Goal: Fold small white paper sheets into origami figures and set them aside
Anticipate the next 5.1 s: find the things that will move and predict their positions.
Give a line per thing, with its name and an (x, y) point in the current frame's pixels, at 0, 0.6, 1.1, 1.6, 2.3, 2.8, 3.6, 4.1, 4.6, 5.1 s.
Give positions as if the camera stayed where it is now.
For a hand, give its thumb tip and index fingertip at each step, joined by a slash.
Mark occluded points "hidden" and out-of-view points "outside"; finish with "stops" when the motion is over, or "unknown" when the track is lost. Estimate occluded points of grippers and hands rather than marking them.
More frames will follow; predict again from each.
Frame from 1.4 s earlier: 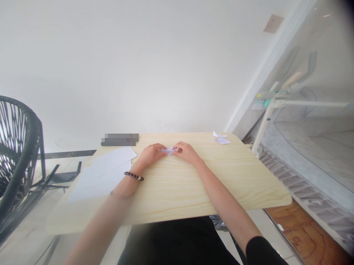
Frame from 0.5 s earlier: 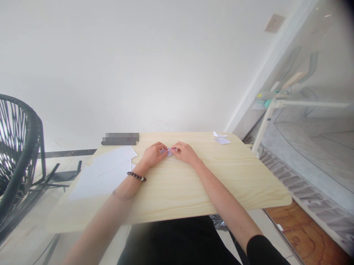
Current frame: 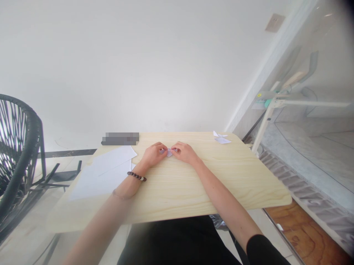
folded white origami boat: (170, 152) (169, 153) (170, 150) (171, 147) (208, 140) (226, 146) stops
left hand: (168, 151)/(168, 151) (169, 156)/(169, 150) (169, 154)/(168, 149) (165, 149)/(165, 148) (171, 153)/(172, 152) (172, 155)/(174, 152) (171, 155)/(174, 152) (169, 153)/(168, 147) (141, 155)/(138, 149) (133, 158)/(134, 158)
right hand: (173, 152)/(172, 151) (174, 152)/(173, 152) (176, 152)/(174, 148) (181, 146)/(178, 146) (216, 140)/(215, 139) (234, 146)/(233, 145) (232, 146)/(233, 144) (193, 144)/(191, 141) (175, 150)/(173, 148) (175, 151)/(173, 149)

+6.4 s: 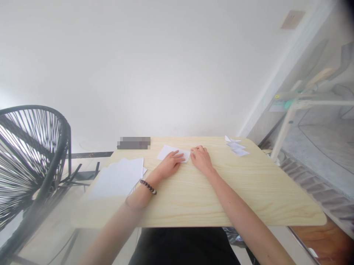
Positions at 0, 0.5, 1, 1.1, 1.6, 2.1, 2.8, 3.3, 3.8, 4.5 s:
small white paper sheet: (172, 153) (177, 152) (177, 150) (178, 150) (180, 154) (180, 156) stops
left hand: (179, 163)/(187, 161) (175, 160)/(182, 155) (171, 154)/(176, 151) (170, 154)/(176, 151) (169, 159)/(178, 154) (166, 157)/(175, 156) (137, 151)/(137, 142) (138, 151)/(137, 142) (166, 156)/(166, 153) (174, 158)/(171, 154)

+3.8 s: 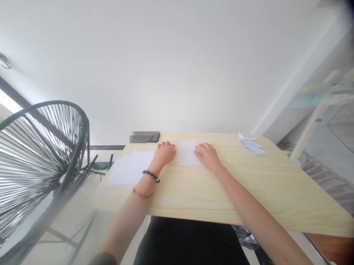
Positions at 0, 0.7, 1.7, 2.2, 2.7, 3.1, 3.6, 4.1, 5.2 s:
left hand: (176, 150)/(175, 148) (183, 153)/(180, 149) (184, 153)/(180, 148) (183, 154)/(180, 148) (182, 147)/(175, 135) (185, 149)/(184, 146) (179, 142)/(183, 147) (184, 147)/(184, 144) (184, 148)/(185, 145)
right hand: (196, 152)/(195, 148) (197, 151)/(199, 147) (195, 152)/(195, 148) (195, 152)/(196, 141) (197, 150)/(195, 149) (197, 151)/(194, 147) (201, 151)/(193, 147) (203, 146)/(194, 143) (197, 149)/(193, 148)

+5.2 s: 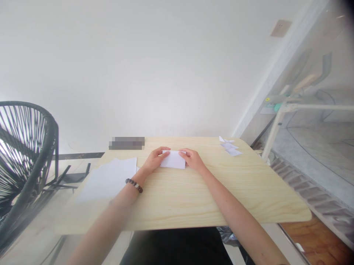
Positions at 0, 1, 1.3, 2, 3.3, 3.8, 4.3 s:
small white paper sheet: (173, 159) (173, 160) (173, 160) (172, 163) (175, 167) stops
left hand: (169, 153)/(170, 150) (169, 153)/(170, 151) (169, 154)/(170, 151) (170, 155)/(170, 154) (174, 157)/(174, 158) stops
right hand: (181, 154)/(179, 153) (180, 156)/(179, 153) (180, 156)/(178, 154) (180, 158)/(178, 157) (178, 158)/(176, 158) (181, 158)/(179, 160) (190, 158)/(189, 159)

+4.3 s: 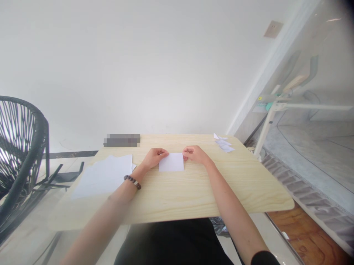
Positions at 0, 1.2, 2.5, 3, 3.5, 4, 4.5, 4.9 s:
right hand: (184, 155)/(183, 156) (180, 152)/(179, 154) (178, 154)/(176, 155) (177, 155)/(175, 156) (179, 152)/(178, 154) (178, 154)/(177, 156) (176, 153)/(174, 154) (180, 151)/(179, 153)

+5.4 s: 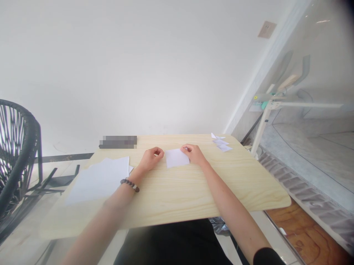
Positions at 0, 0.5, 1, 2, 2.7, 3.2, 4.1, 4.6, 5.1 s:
small white paper sheet: (177, 158) (169, 162) (167, 164) (178, 159) (176, 159) (175, 160) (170, 160) stops
right hand: (182, 150)/(181, 151) (174, 153)/(172, 154) (175, 156)/(173, 157) (184, 150)/(182, 152) (182, 150)/(180, 153) (182, 151)/(180, 153) (176, 155)/(176, 154) (175, 155)/(170, 153) (175, 157)/(170, 155)

